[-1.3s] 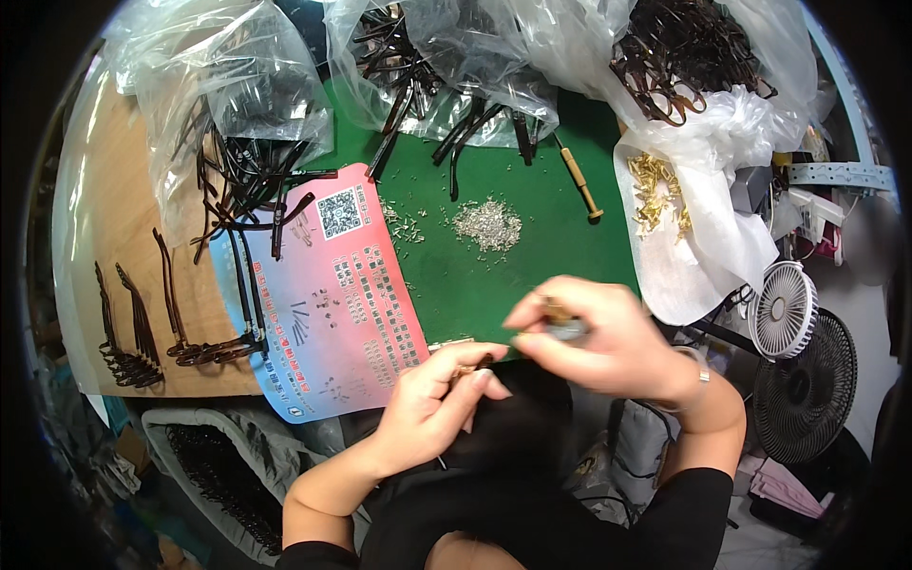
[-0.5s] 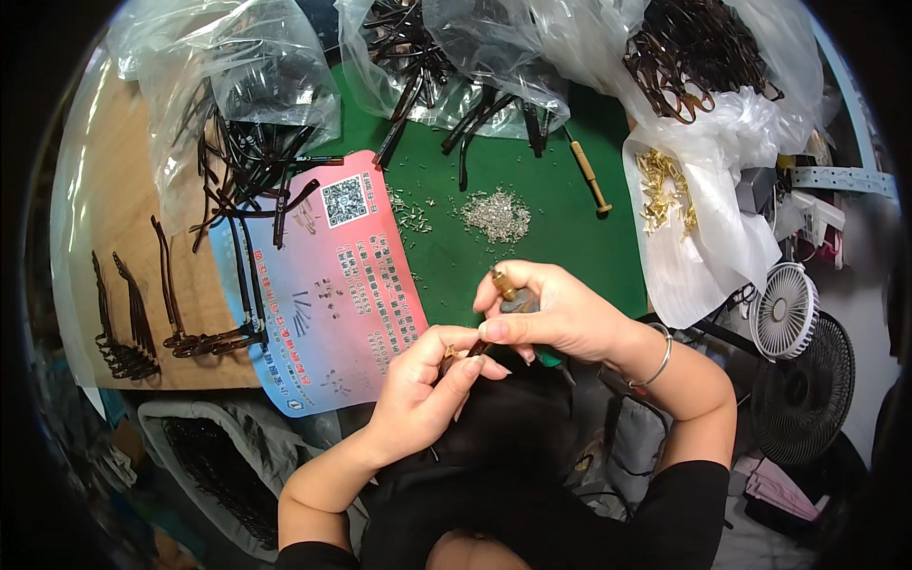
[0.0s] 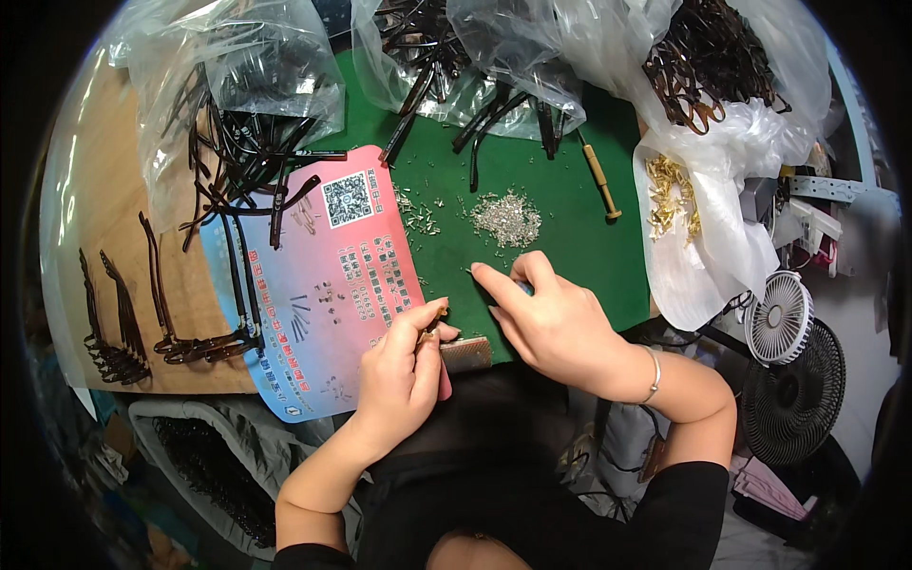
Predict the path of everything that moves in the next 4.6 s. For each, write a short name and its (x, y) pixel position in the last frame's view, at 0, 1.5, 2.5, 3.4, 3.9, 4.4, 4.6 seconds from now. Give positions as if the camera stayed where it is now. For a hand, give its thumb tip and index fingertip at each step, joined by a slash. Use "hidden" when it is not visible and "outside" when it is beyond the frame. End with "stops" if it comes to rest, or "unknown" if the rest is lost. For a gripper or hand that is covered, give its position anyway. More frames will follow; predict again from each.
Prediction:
electric screwdriver with brass tip: (522, 289) (459, 340) (454, 330) (499, 327) (540, 298) (717, 99) (693, 94)
dark eyeglass temple arm: (425, 339) (420, 340) (417, 332) (420, 409) (377, 320) (378, 443) (350, 429)
dark eyeglass temple arm: (439, 316) (431, 311) (429, 307) hidden hidden (439, 428) (429, 418)
tortoiseshell eyeglass front: (695, 110) (695, 110) (695, 110) (695, 110) (695, 110) (685, 107) (676, 123)
left hand: (428, 335)/(434, 303) (423, 333)/(426, 299) (423, 326)/(425, 292) (456, 355)/(463, 348) (401, 307)/(420, 279) (374, 393)/(425, 313) (413, 373)/(424, 308)
right hand: (506, 317)/(490, 274) (476, 358)/(464, 333) (459, 333)/(441, 324) (469, 352)/(477, 321) (513, 320)/(520, 284) (710, 104)/(701, 90) (698, 112)/(689, 98)

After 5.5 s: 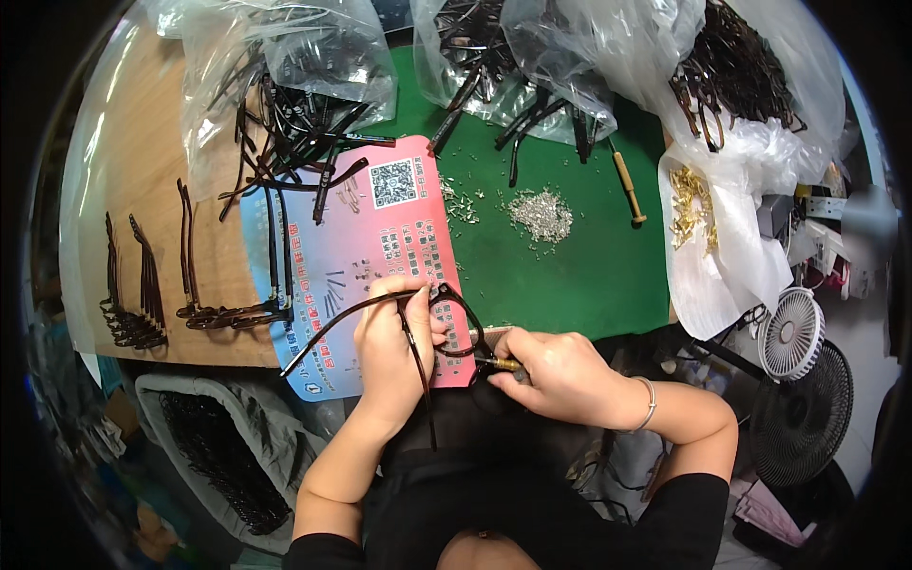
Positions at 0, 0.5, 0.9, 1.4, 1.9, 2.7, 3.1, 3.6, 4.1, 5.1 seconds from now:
electric screwdriver with brass tip: (513, 368) (553, 314) (560, 304) (544, 311) (557, 307) (538, 316) (522, 306) (512, 304) (512, 303) (539, 310)
dark eyeglass temple arm: (346, 313) (406, 371) (412, 377) (407, 363) (389, 349) (377, 315) (372, 270) (395, 279) (401, 297) (355, 224)
dark eyeglass temple arm: (418, 363) (440, 369) (438, 365) (437, 374) (426, 378) (420, 363) (410, 373) (424, 386) (431, 382) (424, 467)
tortoiseshell eyeglass front: (465, 335) (464, 349) (458, 374) (456, 378) (453, 375) (448, 381) (444, 384) (451, 377) (453, 374) (425, 296)
left hand: (420, 293)/(420, 288) (449, 301)/(448, 288) (453, 313)/(457, 297) (450, 310)/(457, 294) (443, 302)/(453, 294) (445, 298)/(452, 291) (447, 294)/(450, 287) (448, 293)/(451, 286) (453, 293)/(455, 288) (460, 391)/(460, 383)
right hand: (500, 380)/(513, 356) (523, 356)/(516, 295) (550, 325)/(528, 294) (546, 330)/(512, 300) (541, 327)/(521, 297) (522, 340)/(493, 315) (497, 338)/(479, 309) (506, 316)/(489, 293) (508, 320)/(493, 294) (538, 345)/(536, 290)

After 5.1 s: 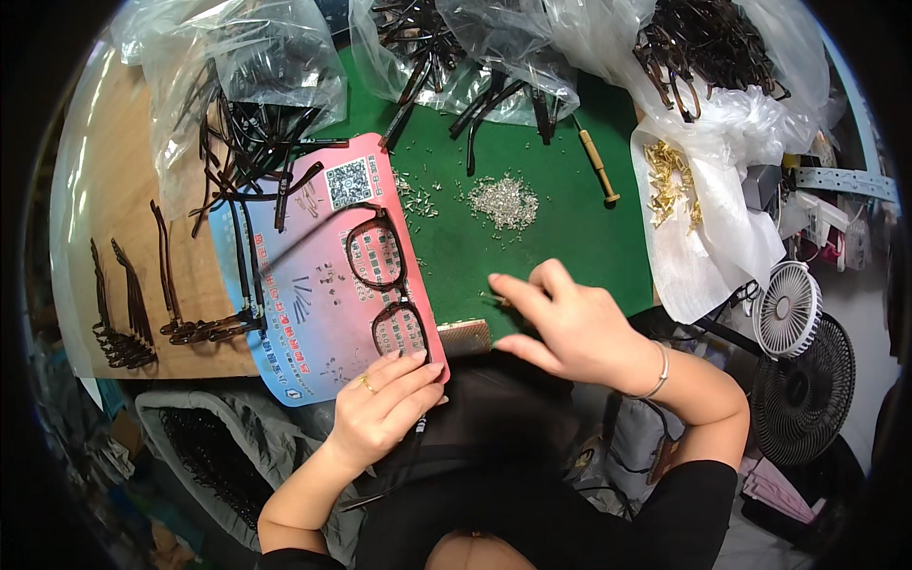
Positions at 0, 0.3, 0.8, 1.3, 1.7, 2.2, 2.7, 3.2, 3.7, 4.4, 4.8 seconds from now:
electric screwdriver with brass tip: (510, 301) (537, 298) (513, 310) (485, 335) (486, 334) (472, 325) (481, 319) (493, 304) (490, 305) (665, 198) (685, 230)
dark eyeglass temple arm: (316, 228) (304, 205) (314, 206) (290, 195) (295, 199) (297, 191) (263, 133) (176, 268) hidden hidden hidden
dark eyeglass temple arm: (403, 467) (388, 455) (388, 437) (389, 445) (396, 437) (393, 439) (407, 400) (244, 395) hidden hidden hidden
tortoiseshell eyeglass front: (390, 295) (387, 279) (388, 275) (389, 274) (392, 271) (394, 266) (368, 285) (247, 345) (214, 349) stops
dark eyeglass temple arm: (282, 197) (282, 197) (282, 197) (282, 197) (282, 197) (282, 197) (282, 197) (282, 197) (264, 198) (331, 297) (366, 361)
left hand: (435, 389)/(434, 381) (422, 369)/(425, 360) (422, 362)/(426, 348) (424, 351)/(417, 352) (415, 348)/(418, 347) (421, 347)/(417, 347) (436, 369)/(435, 373) (263, 373)/(252, 372) (272, 215)/(257, 205) (263, 323)/(256, 309) (364, 339)/(377, 301)
right hand: (512, 337)/(505, 280) (527, 320)/(500, 290) (529, 323)/(492, 299) (481, 362)/(446, 344) (480, 360)/(443, 345) (482, 350)/(446, 326) (489, 334)/(463, 296) (499, 324)/(481, 291) (498, 328)/(487, 292) (657, 204)/(664, 199) (655, 236)/(663, 230)

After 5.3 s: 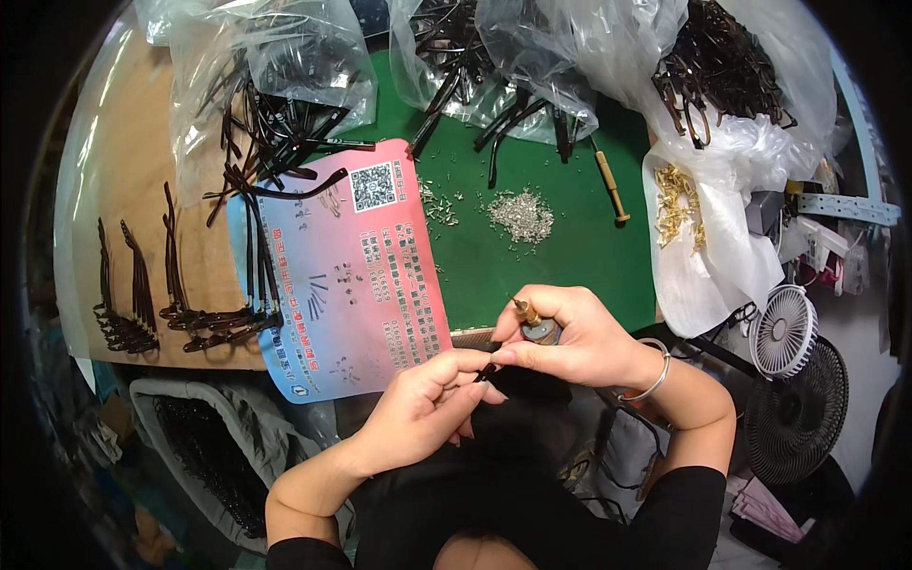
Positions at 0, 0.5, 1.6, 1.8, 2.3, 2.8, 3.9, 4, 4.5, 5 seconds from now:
electric screwdriver with brass tip: (537, 325) (539, 346) (564, 282) (565, 283) (528, 304) (485, 328) (506, 307) (518, 302) (631, 274) (665, 199)
dark eyeglass temple arm: (482, 376) (484, 378) (449, 318) (440, 325) (446, 316) (452, 311) (479, 220) (473, 123) (322, 269) (388, 404)
dark eyeglass temple arm: (499, 125) (499, 125) (499, 125) (499, 125) (499, 125) (499, 125) (499, 125) (499, 125) (334, 182) (417, 376)
left hand: (479, 388)/(495, 361) (483, 381)/(500, 359) (442, 330)/(450, 303) (439, 338)/(447, 307) (443, 329)/(446, 303) (443, 322)/(449, 296) (473, 236)/(472, 206) (481, 145)/(462, 127) (338, 125)/(329, 129) (394, 312)/(396, 308)
right hand: (499, 357)/(501, 339) (496, 362)/(505, 345) (548, 296)/(536, 260) (549, 296)/(537, 260) (506, 356)/(486, 324) (485, 347)/(468, 320) (510, 327)/(503, 289) (516, 325)/(510, 290) (621, 289)/(612, 268) (659, 205)/(667, 205)

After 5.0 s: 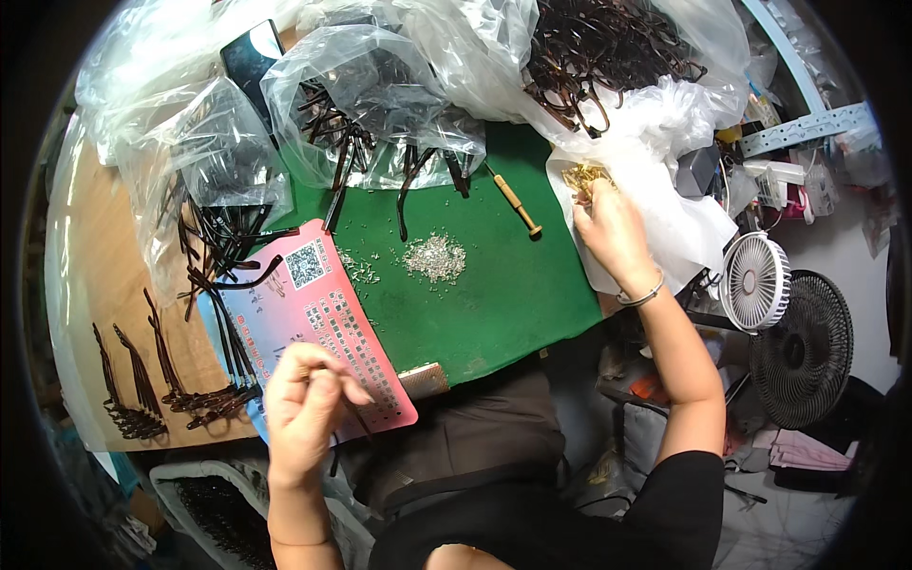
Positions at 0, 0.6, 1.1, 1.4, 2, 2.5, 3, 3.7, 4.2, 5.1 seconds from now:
electric screwdriver with brass tip: (587, 197) (484, 292) (482, 341) (479, 354) (486, 322) (491, 312) (490, 309) hidden hidden (442, 327)
dark eyeglass temple arm: (336, 442) (416, 373) (425, 395) (417, 393) (391, 376) (394, 371) (369, 372) (392, 372) (391, 364) (354, 428)
dark eyeglass temple arm: (356, 416) (431, 367) (444, 378) (433, 378) (406, 367) (404, 352) (386, 358) (398, 350) (395, 346) (376, 382)
left hand: (330, 368)/(335, 365) (428, 373)/(439, 355) (445, 387)/(453, 370) (435, 384)/(445, 370) (398, 383)/(405, 357) (397, 370)/(402, 341) (384, 367)/(394, 345) (395, 367)/(394, 341) (394, 368)/(392, 340) (353, 348)/(367, 328)
right hand: (582, 204)/(591, 202) (470, 303)/(475, 295) (445, 353)/(443, 341) (437, 369)/(437, 355) (480, 349)/(476, 313) (481, 331)/(457, 296) (479, 327)/(454, 299) (435, 380)/(418, 358) (437, 380)/(417, 355) (449, 350)/(436, 314)

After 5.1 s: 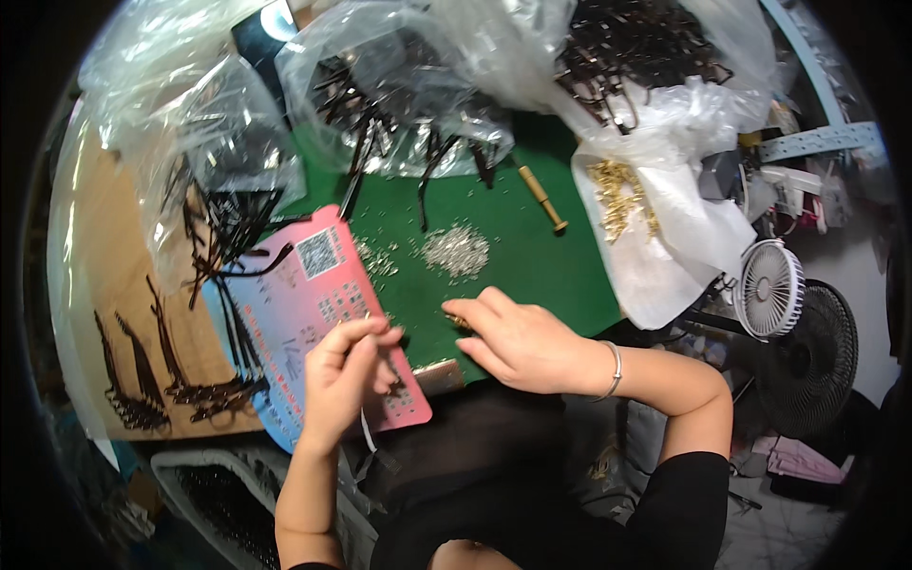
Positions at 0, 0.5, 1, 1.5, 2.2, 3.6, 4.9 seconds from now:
electric screwdriver with brass tip: (460, 322) (547, 234) outside (587, 75) (494, 303) hidden (480, 306)
dark eyeglass temple arm: (366, 425) (343, 427) (290, 324) (303, 379) (292, 373) (366, 415) (359, 409)
dark eyeglass temple arm: (390, 378) (360, 372) (373, 394) (379, 406) (375, 393) (429, 405) (409, 395)
tortoiseshell eyeglass front: hidden hidden hidden hidden (478, 367) (413, 421) (413, 416)
left hand: (367, 341)/(382, 321) (379, 350)/(381, 349) (345, 339)/(340, 337) (352, 342)/(346, 338) (344, 336)/(338, 332) (383, 375)/(392, 349) (371, 371)/(390, 342)
right hand: (467, 346)/(455, 309) (526, 254)/(534, 241) (599, 10)/(604, 15) (584, 12)/(583, 8) (491, 322)/(486, 303) (400, 320)/(388, 268) (473, 326)/(445, 291)

